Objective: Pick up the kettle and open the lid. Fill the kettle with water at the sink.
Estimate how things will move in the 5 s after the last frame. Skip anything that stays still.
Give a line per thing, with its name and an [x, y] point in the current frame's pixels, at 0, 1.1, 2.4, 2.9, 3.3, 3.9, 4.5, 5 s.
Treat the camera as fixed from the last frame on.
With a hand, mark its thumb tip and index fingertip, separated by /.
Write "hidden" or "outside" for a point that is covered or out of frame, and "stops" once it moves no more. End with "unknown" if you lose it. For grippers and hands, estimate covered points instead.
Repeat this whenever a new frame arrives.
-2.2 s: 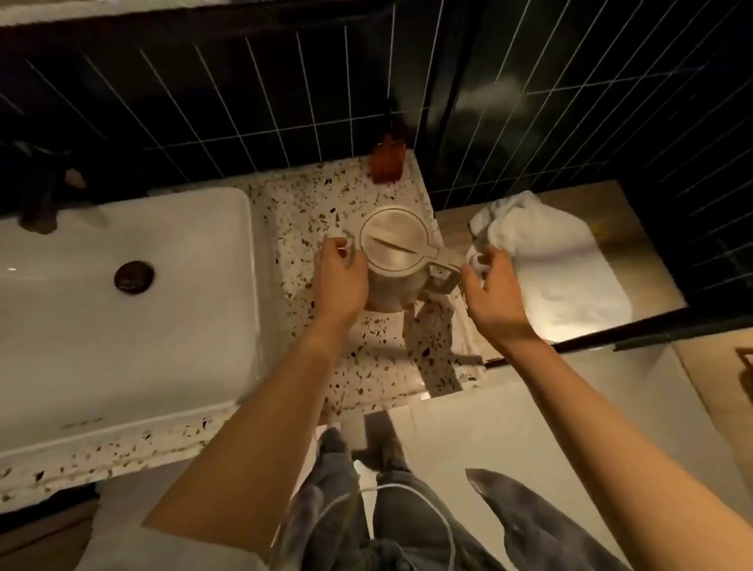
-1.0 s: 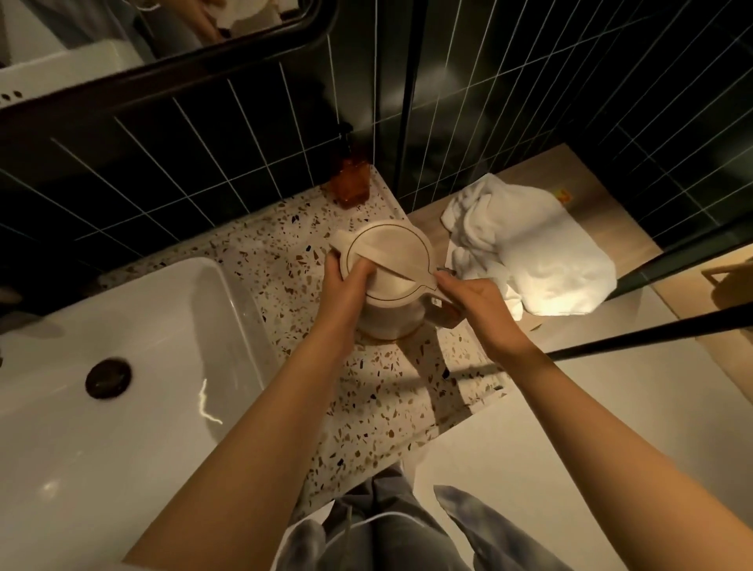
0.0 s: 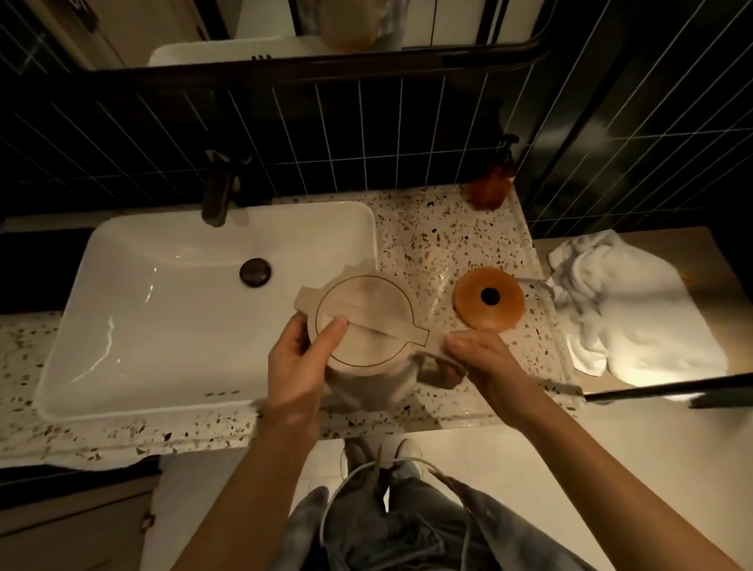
beige electric kettle with hinged lid: [368, 339] [367, 346] [364, 346] [355, 340] [265, 295] [206, 291] [221, 254] [227, 253]
left hand: [342, 322]/[333, 299] [341, 324]/[324, 298] [320, 305]/[304, 283] [310, 302]/[328, 301] [218, 265]/[247, 263] [181, 238]/[199, 253] [192, 225]/[204, 227] [195, 230]/[204, 234]
right hand: [443, 340]/[448, 378] [436, 367]/[442, 401] [431, 357]/[430, 394] [423, 346]/[426, 382] [325, 282]/[331, 319] [260, 260]/[250, 277] [264, 225]/[263, 249] [266, 233]/[268, 259]

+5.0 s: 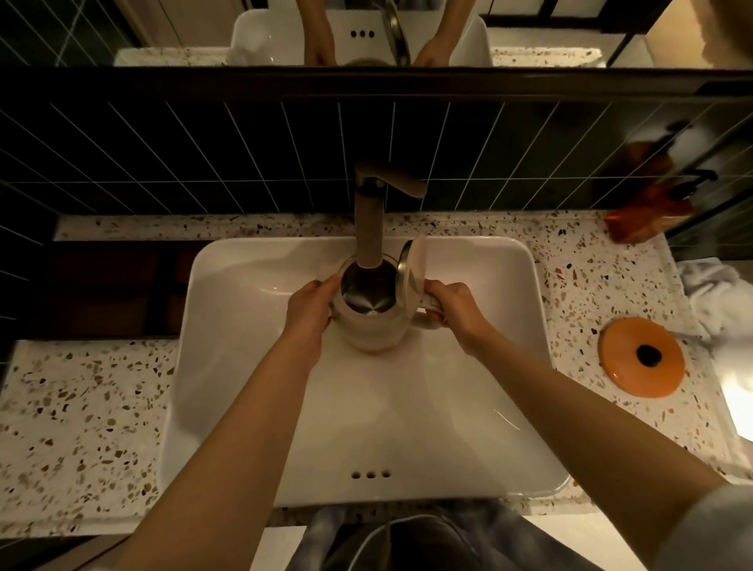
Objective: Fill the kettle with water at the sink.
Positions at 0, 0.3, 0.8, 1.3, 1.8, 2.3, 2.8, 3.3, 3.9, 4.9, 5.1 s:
left hand: [338, 273]/[339, 274] [362, 213]/[350, 177] [415, 203]/[402, 184] [412, 179]/[401, 153] [335, 256]/[302, 245] [341, 272]/[349, 276] stops

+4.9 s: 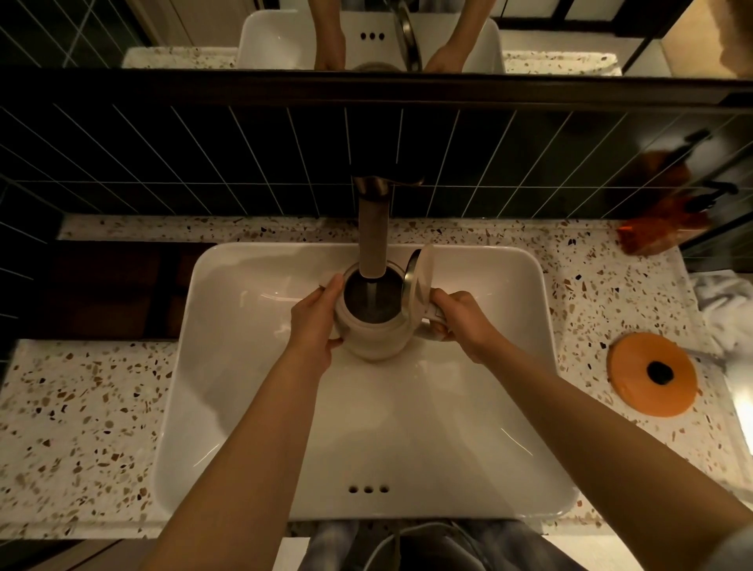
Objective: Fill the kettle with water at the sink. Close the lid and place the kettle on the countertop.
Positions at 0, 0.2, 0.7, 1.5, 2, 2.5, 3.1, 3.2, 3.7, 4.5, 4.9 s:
beige electric kettle with hinged lid: [376, 308] [376, 308] [378, 308] [380, 307] [382, 309] [380, 309] [378, 308] [377, 309] [374, 320] [483, 435] [652, 542]
dark metal faucet lever: [389, 177] [389, 177] [389, 177] [389, 177] [389, 177] [395, 180] [395, 192] stops
left hand: [342, 276]/[346, 283] [342, 276]/[347, 283] [343, 277]/[347, 284] [346, 274]/[348, 279] [373, 221]/[372, 179] [392, 218]/[403, 177] [301, 249]/[308, 244] [305, 273]/[319, 277] [338, 303]/[344, 296] [433, 415]/[434, 390] [603, 524]/[597, 493]
right hand: [426, 292]/[430, 320] [426, 292]/[427, 320] [429, 292]/[426, 318] [431, 289]/[435, 319] [431, 290]/[436, 320] [429, 288]/[431, 317] [429, 290]/[432, 318] [429, 291]/[429, 316] [425, 307]/[425, 333] [568, 429]/[547, 463] outside/[720, 554]

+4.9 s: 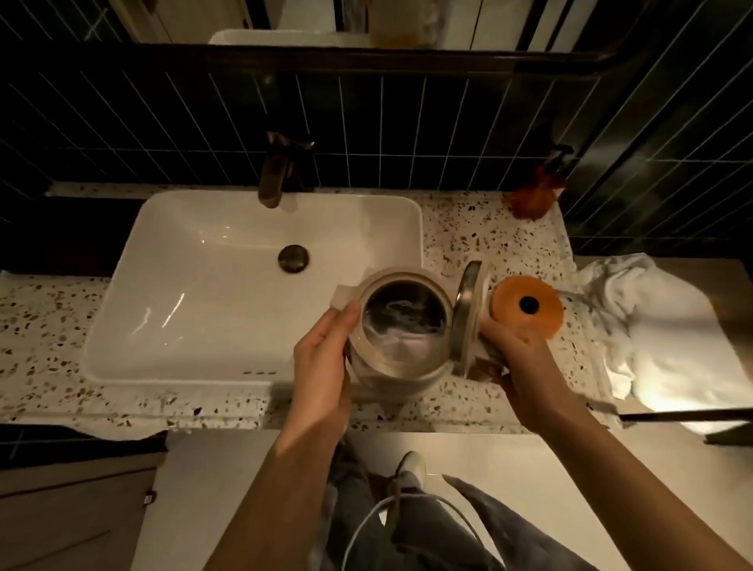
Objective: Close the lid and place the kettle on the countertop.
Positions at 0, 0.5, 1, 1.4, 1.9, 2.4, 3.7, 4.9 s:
beige electric kettle with hinged lid: [402, 331] [414, 348] [418, 349] [408, 345] [420, 349] [422, 351] [579, 295] [566, 281]
left hand: [357, 306]/[373, 304] [375, 321]/[387, 331] [435, 313]/[418, 255] [505, 346]/[513, 286] [408, 321]/[420, 277] [403, 337]/[409, 282] [566, 287]/[547, 271] [554, 274]/[533, 259]
right hand: [475, 321]/[469, 357] [483, 348]/[468, 374] [484, 345]/[472, 373] [483, 345]/[467, 374] [487, 342]/[474, 379] [484, 344]/[470, 369] [643, 290]/[673, 327] [620, 276]/[601, 293]

